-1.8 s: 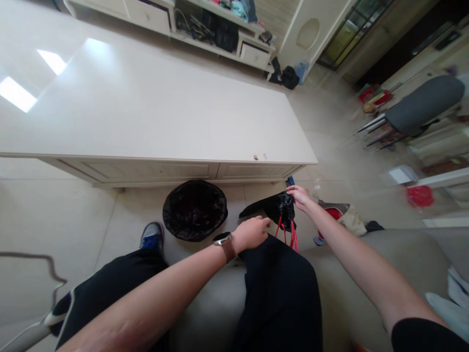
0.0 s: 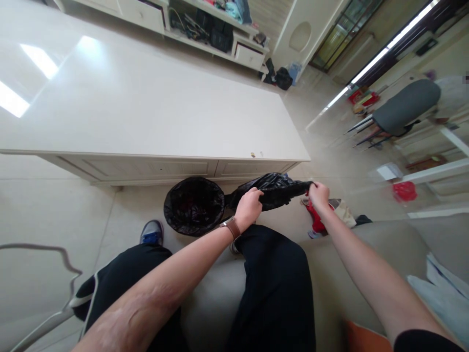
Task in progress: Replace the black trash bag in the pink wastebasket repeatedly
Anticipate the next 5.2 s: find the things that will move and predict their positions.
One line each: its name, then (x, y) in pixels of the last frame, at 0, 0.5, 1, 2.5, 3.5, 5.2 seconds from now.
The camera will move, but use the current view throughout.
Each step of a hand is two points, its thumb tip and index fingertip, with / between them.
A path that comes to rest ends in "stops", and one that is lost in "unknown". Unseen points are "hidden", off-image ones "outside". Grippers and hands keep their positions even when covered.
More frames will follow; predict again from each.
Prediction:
black drawstring trash bag: (271, 192) (296, 201) (288, 211) hidden (257, 216) (246, 201)
clear plastic bottle with green cap: hidden hidden hidden hidden (275, 179) (205, 212)
left hand: (256, 202)/(266, 196) (258, 214)/(262, 212) (256, 226)/(257, 225) (227, 249)/(230, 247) (178, 194)/(177, 193) (182, 196)/(182, 196)
right hand: (311, 186)/(306, 189) (355, 199)/(350, 199) (329, 205)/(332, 203) unknown

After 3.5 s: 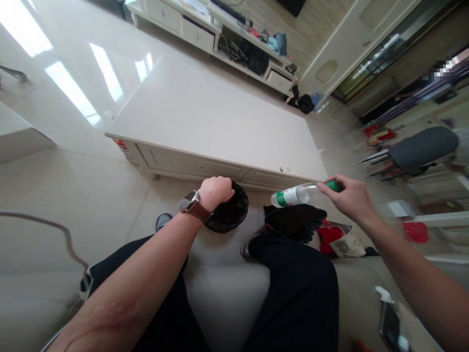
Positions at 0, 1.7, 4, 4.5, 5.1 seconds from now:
black drawstring trash bag: (295, 221) (269, 209) (287, 219) stops
clear plastic bottle with green cap: (304, 194) (226, 213) stops
left hand: (233, 191)/(227, 190) (230, 193)/(226, 194) (212, 213)/(209, 216) unknown
right hand: (318, 183)/(324, 187) (271, 219)/(271, 218) (243, 225)/(243, 226) (253, 212)/(252, 215) (262, 210)/(258, 203)

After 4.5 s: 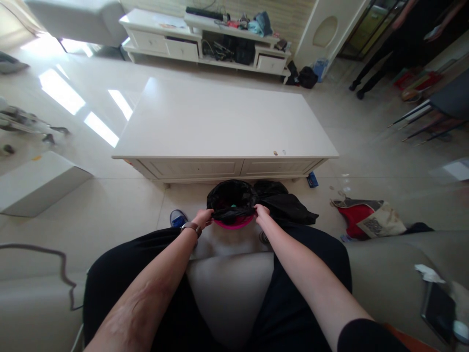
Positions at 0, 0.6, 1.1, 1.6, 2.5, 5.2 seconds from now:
black drawstring trash bag: (232, 200) (231, 197) (232, 199) (226, 190) (223, 190) (245, 175)
right hand: (253, 201)/(254, 205) (257, 198)/(253, 192) (255, 193)/(250, 190) (260, 192)/(258, 193) (263, 186)/(258, 186) (250, 193)/(249, 189)

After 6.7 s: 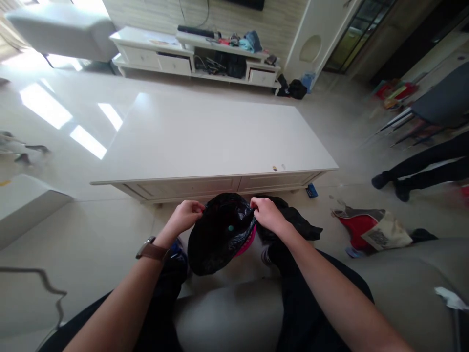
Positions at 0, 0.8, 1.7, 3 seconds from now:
left hand: (199, 215)/(204, 212) (196, 206)/(199, 207) (198, 205)/(199, 207) (202, 199)/(202, 203)

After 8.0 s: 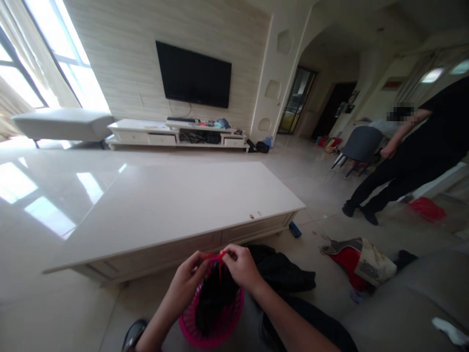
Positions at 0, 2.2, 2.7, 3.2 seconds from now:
black drawstring trash bag: (215, 298) hidden hidden (221, 273)

